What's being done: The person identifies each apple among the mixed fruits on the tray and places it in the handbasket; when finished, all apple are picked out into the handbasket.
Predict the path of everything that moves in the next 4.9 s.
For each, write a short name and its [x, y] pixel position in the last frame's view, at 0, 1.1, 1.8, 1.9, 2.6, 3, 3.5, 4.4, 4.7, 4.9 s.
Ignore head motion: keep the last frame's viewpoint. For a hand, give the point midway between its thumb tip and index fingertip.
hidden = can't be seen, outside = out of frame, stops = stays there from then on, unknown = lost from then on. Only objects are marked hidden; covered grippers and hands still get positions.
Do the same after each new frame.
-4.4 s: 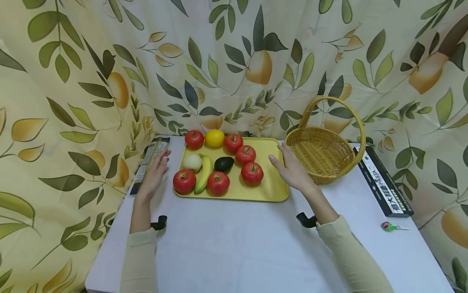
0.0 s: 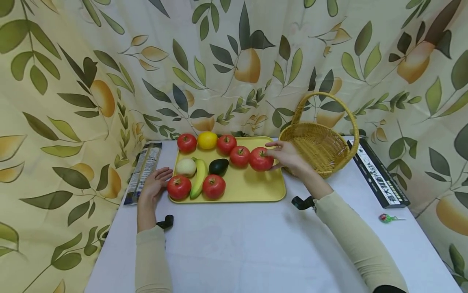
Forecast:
red apple: [261, 160] [273, 145] [282, 139] [283, 139] [289, 136] [291, 137] [292, 139] stops
right hand: [273, 150] [286, 135] [294, 130] [295, 130] [303, 126] [304, 127] [305, 132] [310, 133] stops

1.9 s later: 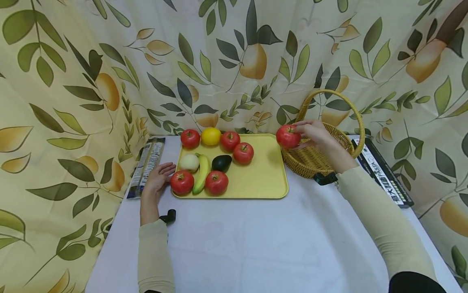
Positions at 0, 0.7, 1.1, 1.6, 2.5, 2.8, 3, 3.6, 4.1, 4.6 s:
right hand: [300, 128] [308, 124] [309, 125] [310, 130] [314, 132] [313, 133] [313, 133] [311, 119] [297, 117] [281, 122]

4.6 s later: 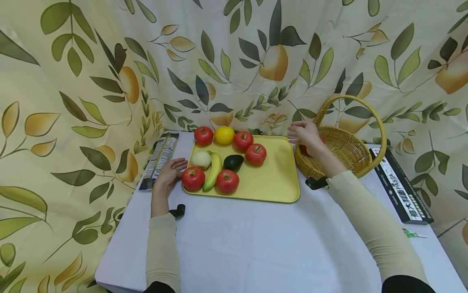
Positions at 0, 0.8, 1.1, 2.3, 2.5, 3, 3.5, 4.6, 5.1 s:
red apple: [256, 155] [256, 155] [256, 155] [257, 154] [257, 155] [260, 152] [268, 147] [293, 145] [302, 145]
right hand: [298, 125] [276, 137] [272, 141] [270, 145] [270, 145] [272, 142] [280, 138] [307, 136] [317, 136]

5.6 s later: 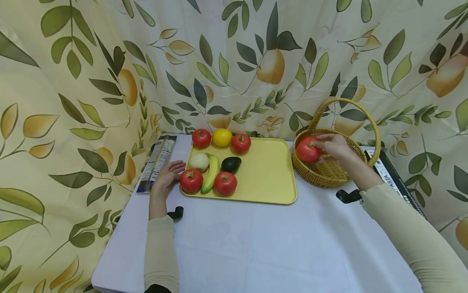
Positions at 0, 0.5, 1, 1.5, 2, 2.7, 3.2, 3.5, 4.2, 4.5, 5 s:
right hand: [322, 141] [323, 146] [321, 150] [319, 151] [320, 148] [315, 141] [283, 153] [270, 161] [248, 175] [243, 176] [239, 176]

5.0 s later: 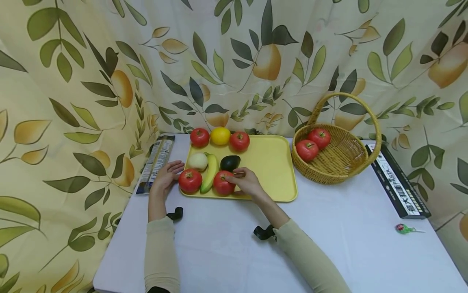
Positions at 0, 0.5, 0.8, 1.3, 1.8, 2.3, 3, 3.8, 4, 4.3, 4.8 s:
red apple: [224, 183] [224, 183] [224, 185] [232, 180] [248, 171] [271, 158] [302, 150] [319, 153] [319, 156] [317, 156] [314, 156]
right hand: [238, 174] [237, 175] [238, 175] [246, 170] [262, 161] [284, 149] [316, 140] [330, 146] stops

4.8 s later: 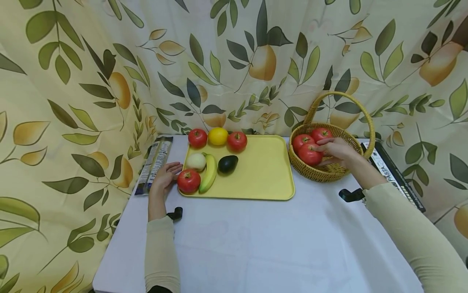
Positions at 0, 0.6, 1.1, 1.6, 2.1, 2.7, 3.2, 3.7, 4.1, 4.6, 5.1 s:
right hand: [323, 145] [319, 144] [317, 147] [317, 147] [319, 142] [308, 131] [285, 132] [266, 134] [257, 135] [250, 135] [251, 136]

